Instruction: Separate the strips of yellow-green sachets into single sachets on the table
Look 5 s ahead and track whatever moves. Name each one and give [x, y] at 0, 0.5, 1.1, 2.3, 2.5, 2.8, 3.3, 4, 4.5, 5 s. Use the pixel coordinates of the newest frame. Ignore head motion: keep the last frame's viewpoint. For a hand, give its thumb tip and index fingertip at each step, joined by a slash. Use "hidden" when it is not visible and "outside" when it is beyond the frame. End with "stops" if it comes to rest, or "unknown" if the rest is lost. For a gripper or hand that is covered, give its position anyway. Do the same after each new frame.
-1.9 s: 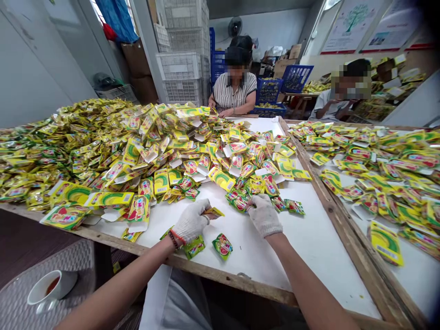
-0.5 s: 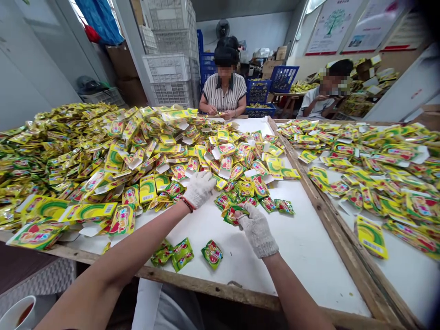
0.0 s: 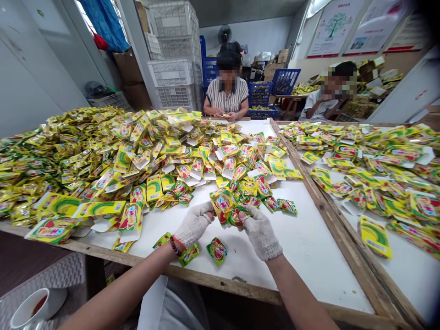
yellow watermelon-print carton: [222, 205] [221, 226] [216, 216] [221, 236] [228, 241] [232, 240] [229, 233] [286, 208] hidden hidden
small bunch of green sachets: [238, 215] [244, 222] [248, 220] [238, 235] hidden hidden hidden hidden hidden hidden
left hand: [217, 210]/[221, 206] [213, 234]/[215, 212] [213, 226]/[220, 214] [219, 248]/[223, 223] [220, 249]/[226, 224] [223, 249]/[231, 226] [226, 233]/[220, 229] [196, 207]/[192, 192] [210, 234]/[214, 215] [209, 239]/[206, 232]
right hand: [239, 212]/[238, 208] [243, 221]/[243, 216] [250, 218]/[249, 212] [238, 235]/[236, 230] [239, 239]/[237, 243] [232, 242]/[235, 255] [242, 233]/[241, 243] [272, 224]/[272, 236] [242, 219]/[241, 219] [233, 229]/[232, 213]

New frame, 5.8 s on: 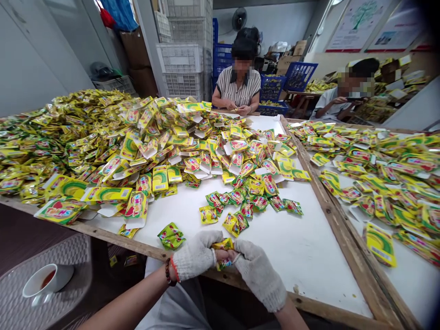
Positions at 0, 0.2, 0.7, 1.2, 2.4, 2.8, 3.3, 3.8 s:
small bunch of yellow-green sachets: [223, 246] [218, 233] [234, 238] [227, 232] [235, 232] [241, 241] [233, 237] [237, 241]
yellow watermelon-print carton: [160, 179] [160, 179] [160, 179] [160, 179] [211, 243] [215, 238] [217, 238] [222, 242]
left hand: [230, 254]/[226, 249] [226, 241]/[224, 236] [223, 226]/[227, 227] [227, 234]/[227, 227] [215, 252]/[217, 219] [213, 247]/[221, 222] [216, 245]/[223, 220] [213, 243]/[224, 225]
right hand: [232, 246]/[231, 255] [245, 226]/[245, 228] [238, 244]/[240, 244] [229, 236]/[226, 223] [233, 228]/[230, 228] [239, 238]/[239, 240] [233, 235]/[232, 236] [236, 239]/[231, 239]

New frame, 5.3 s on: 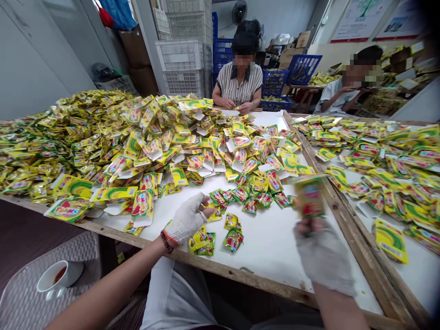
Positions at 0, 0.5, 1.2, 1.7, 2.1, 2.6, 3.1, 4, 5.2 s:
green watermelon sachet: [233, 240] [233, 240] [235, 247] [235, 225] [233, 225] [232, 226] [237, 228] [236, 224] [246, 208]
yellow sachet: [214, 214] [214, 211] [217, 214] [227, 220] [227, 220] [226, 219] [227, 226] [231, 219] hidden
yellow sachet: [232, 222] [233, 221] [250, 220] stops
left hand: [214, 210]/[212, 202] [215, 211]/[215, 204] [216, 214]/[214, 201] [230, 220]/[226, 215] [234, 225]/[226, 218] [227, 221]/[226, 215] [228, 225]/[226, 217] [232, 221]/[227, 227] [223, 182]/[227, 176]
right hand: [313, 218]/[303, 224] [233, 223]/[234, 221] [238, 246]/[240, 243] [238, 219]/[240, 228] [239, 222]/[240, 230] [237, 222]/[236, 226] [242, 223]/[242, 228] [236, 221]/[237, 212] [244, 202]/[244, 203]

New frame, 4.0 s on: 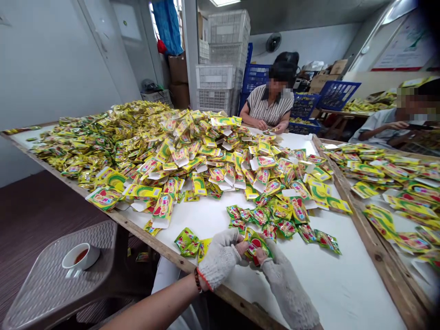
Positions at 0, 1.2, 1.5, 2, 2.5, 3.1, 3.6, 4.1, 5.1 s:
green watermelon sachet: [256, 249] [269, 234] [284, 234] [268, 252] [276, 261] hidden hidden hidden hidden
yellow watermelon-print carton: hidden [248, 181] [241, 219] [245, 242] [249, 250] [257, 257] [259, 248] [271, 249] hidden
left hand: [253, 245]/[245, 250] [243, 199]/[248, 194] [237, 229]/[246, 216] [242, 250]/[246, 234] [250, 264]/[250, 243] [246, 259]/[257, 242] [257, 246]/[256, 231] [266, 242]/[265, 235] [256, 209]/[250, 209]
right hand: [257, 246]/[256, 236] [267, 227]/[266, 228] [283, 228]/[280, 225] [266, 247]/[262, 242] [272, 255]/[266, 247] [268, 257]/[266, 264] [265, 253]/[269, 272] [278, 253]/[287, 272] [282, 215]/[281, 215]

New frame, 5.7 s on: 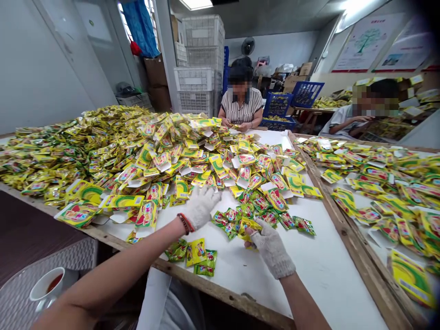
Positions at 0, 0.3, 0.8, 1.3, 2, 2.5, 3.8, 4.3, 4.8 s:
small bunch of yellow-green sachets: [249, 228] [249, 224] [249, 238] hidden hidden hidden hidden hidden hidden
yellow watermelon-print carton: [203, 194] [211, 210] [231, 237] [233, 234] [271, 212] [237, 229] [229, 235] [249, 222] hidden
left hand: [214, 210]/[221, 200] [205, 218]/[212, 206] [223, 245]/[233, 225] [226, 243]/[235, 224] [253, 197]/[249, 199] [238, 205]/[254, 222] [241, 214]/[248, 226] [236, 212]/[241, 236] [198, 253]/[201, 242]
right hand: [245, 227]/[246, 226] [248, 220]/[248, 220] [246, 233]/[243, 233] [247, 240]/[239, 237] [275, 224]/[271, 229] [260, 239]/[262, 219] [250, 239]/[240, 231] [254, 236]/[250, 227] [276, 237]/[273, 235]

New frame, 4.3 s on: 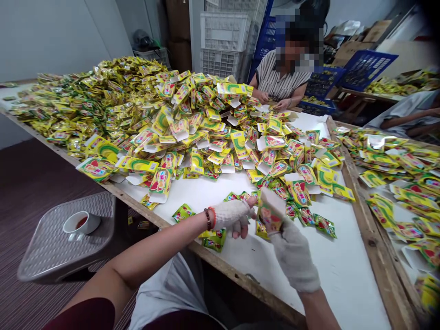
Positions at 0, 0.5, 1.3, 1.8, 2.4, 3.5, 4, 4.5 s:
yellow sachet: [207, 235] [209, 228] [231, 222] [238, 220] [247, 219] hidden hidden hidden
green watermelon sachet: hidden [243, 214] [247, 221] [245, 223] [254, 223] [253, 230] hidden hidden
yellow watermelon-print carton: hidden hidden hidden hidden [208, 191] [237, 225] [246, 224] [351, 212]
left hand: [257, 198]/[256, 222] [208, 228]/[212, 218] [231, 214]/[224, 210] [232, 210]/[231, 210] [205, 191]/[205, 184] [224, 227]/[241, 214] [233, 229]/[248, 214] [242, 195]/[243, 187]
right hand: [271, 225]/[267, 215] [301, 234]/[294, 229] [253, 221]/[257, 234] [248, 219]/[248, 217] [253, 217]/[253, 215] [251, 225]/[249, 221] [249, 233]/[241, 233] [359, 234]/[328, 222]

